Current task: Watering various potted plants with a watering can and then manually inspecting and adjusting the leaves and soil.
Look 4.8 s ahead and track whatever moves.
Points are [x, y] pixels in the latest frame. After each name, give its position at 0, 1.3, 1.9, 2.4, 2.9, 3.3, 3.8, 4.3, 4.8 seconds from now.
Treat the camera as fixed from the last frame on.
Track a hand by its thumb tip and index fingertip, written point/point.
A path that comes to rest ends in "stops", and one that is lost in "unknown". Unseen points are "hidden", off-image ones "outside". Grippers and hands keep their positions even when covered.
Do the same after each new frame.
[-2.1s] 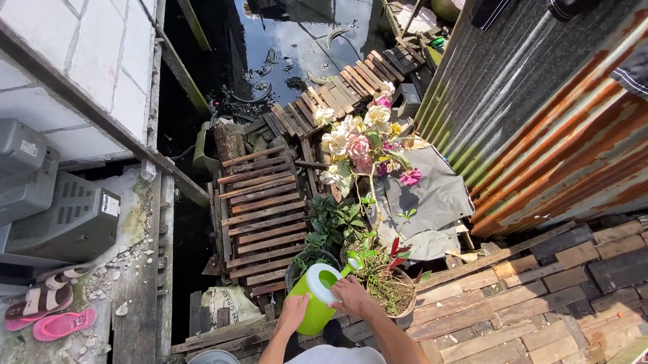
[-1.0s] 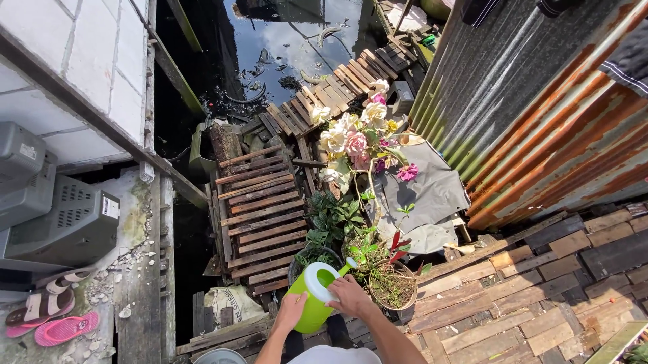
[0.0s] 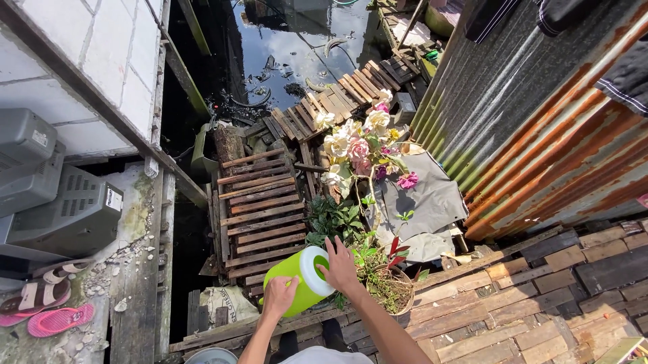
green watering can with white rim: [301, 281] [314, 281] [324, 283] [331, 286] [341, 286] [351, 287] [350, 285] [341, 287] [329, 294]
left hand: [297, 277]/[286, 294] [312, 276]/[298, 291] [325, 279]/[309, 291] [328, 283]/[313, 294] [336, 283]/[321, 294] [346, 284]/[333, 296] [348, 282]/[333, 293] [338, 284]/[322, 295] [326, 291]/[314, 305]
right hand: [315, 265]/[325, 237] [333, 259]/[349, 237] [346, 266]/[359, 249] [351, 267]/[369, 251] [359, 266]/[375, 250] [370, 266]/[386, 250] [372, 265]/[385, 248] [359, 268]/[372, 252] [347, 272]/[363, 253]

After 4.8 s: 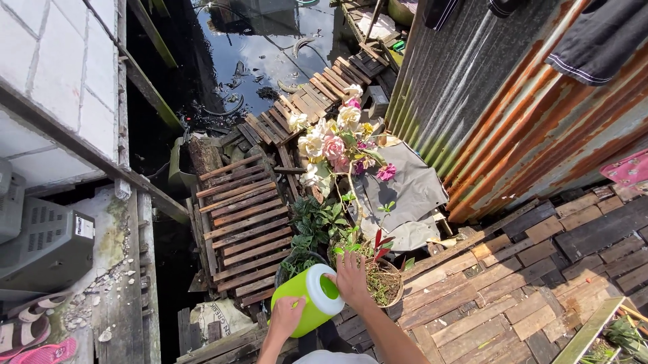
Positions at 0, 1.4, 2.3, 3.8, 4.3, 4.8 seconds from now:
green watering can with white rim: [308, 299] [279, 277] [285, 278] [295, 292] [303, 300] [307, 305]
left hand: [305, 297]/[292, 313] [277, 275]/[262, 289] [283, 274]/[268, 291] [290, 288]/[278, 306] [299, 294]/[288, 312] [302, 299]/[288, 316]
right hand: [323, 274]/[338, 253] [302, 258]/[311, 237] [304, 255]/[320, 235] [311, 267]/[323, 252] [319, 275]/[333, 259] [322, 279]/[338, 264]

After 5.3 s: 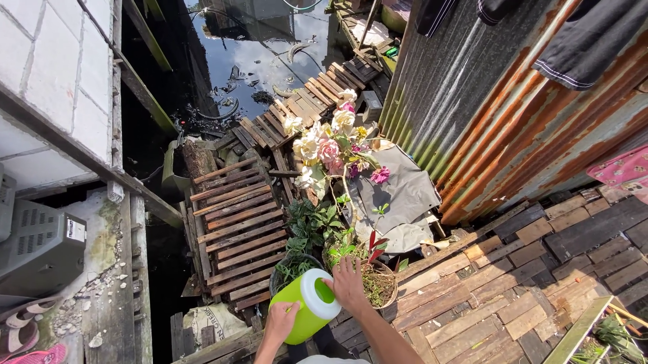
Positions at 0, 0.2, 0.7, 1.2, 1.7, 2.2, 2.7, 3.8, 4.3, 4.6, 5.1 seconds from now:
green watering can with white rim: [305, 305] [309, 304] [324, 302] [337, 305] [341, 307] [348, 308] [355, 303] [355, 310] [367, 309] [372, 314] [372, 309]
left hand: [300, 301]/[289, 319] [304, 299]/[290, 314] [322, 298]/[305, 308] [336, 302]/[319, 308] [341, 305]/[323, 313] [347, 305]/[330, 312] [355, 301]/[337, 307] [354, 303]/[336, 306] [361, 305]/[344, 307] [366, 307]/[349, 310] [363, 313]/[346, 318]
right hand: [320, 280]/[335, 265] [326, 279]/[340, 264] [347, 286]/[349, 270] [359, 285]/[374, 264] [364, 290]/[379, 270] [370, 291]/[388, 275] [376, 290]/[393, 274] [379, 295]/[400, 285] [392, 300]/[411, 288] [397, 305]/[410, 288] [400, 311]/[401, 289]

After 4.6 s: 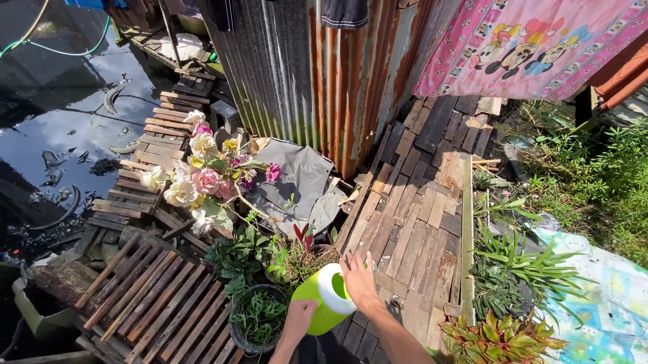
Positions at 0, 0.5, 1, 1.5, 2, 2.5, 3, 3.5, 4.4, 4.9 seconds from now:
green watering can with white rim: [325, 299] [323, 294] [342, 294] [355, 290] [365, 287] [389, 287] [430, 300] [456, 345] outside outside
left hand: [317, 297]/[304, 311] [318, 304]/[307, 319] [332, 299]/[323, 314] [343, 295]/[333, 308] [355, 292]/[344, 301] [379, 287]/[367, 292] [418, 294]/[406, 297] [446, 329]/[434, 321] outside outside
right hand: [339, 275]/[341, 254] [346, 277]/[336, 260] [365, 272]/[350, 256] [378, 276]/[365, 256] [391, 274]/[380, 254] [418, 279]/[413, 260] [462, 307]/[469, 280] [486, 354]/[508, 344] outside outside

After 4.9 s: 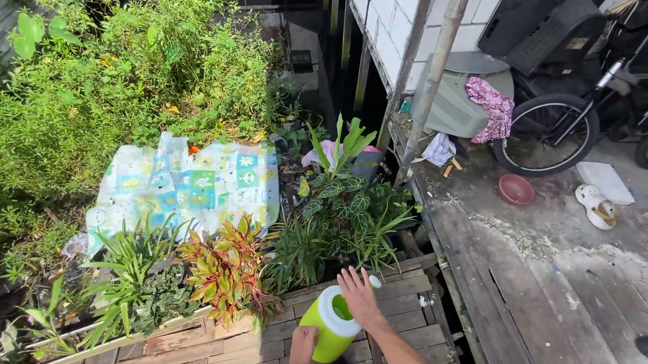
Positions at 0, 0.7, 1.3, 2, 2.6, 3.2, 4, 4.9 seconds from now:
green watering can with white rim: [331, 324] [342, 301] [341, 297] [336, 281] [329, 254] [324, 235] [324, 217] [329, 213]
left hand: [319, 326]/[307, 337] [332, 304]/[323, 314] [331, 301]/[322, 311] [330, 286]/[318, 292] [324, 257]/[313, 263] [318, 238]/[308, 244] [319, 219]/[310, 224] [330, 210]/[318, 218]
right hand: [346, 294]/[336, 275] [355, 276]/[350, 258] [353, 272]/[348, 255] [355, 258]/[345, 244] [344, 235]/[340, 222] [339, 217]/[338, 205] [338, 200]/[339, 189] [344, 197]/[347, 186]

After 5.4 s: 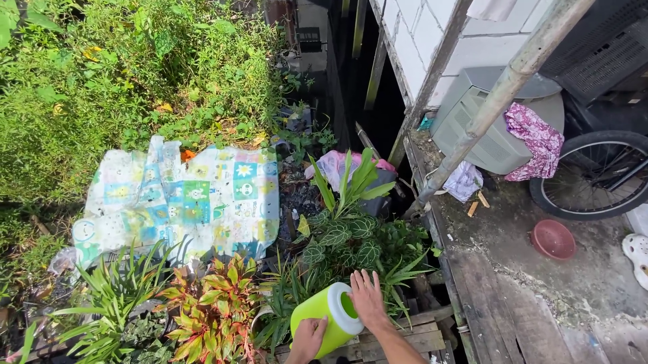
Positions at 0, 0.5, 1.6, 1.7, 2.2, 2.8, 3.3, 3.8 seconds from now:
green watering can with white rim: [327, 320] [316, 319] [288, 323] [285, 327] [268, 352] outside [306, 353] [342, 336]
left hand: [328, 315]/[312, 333] [315, 316]/[301, 335] [287, 323]/[278, 347] [284, 326]/[275, 350] [269, 351]/outside outside [308, 352]/outside [344, 337]/[326, 350]
right hand: [346, 295]/[350, 274] [331, 292]/[333, 269] [298, 292]/[299, 261] [293, 294]/[295, 263] [275, 316]/[272, 286] [280, 333]/[277, 303] [318, 321]/[321, 292] [362, 310]/[367, 284]

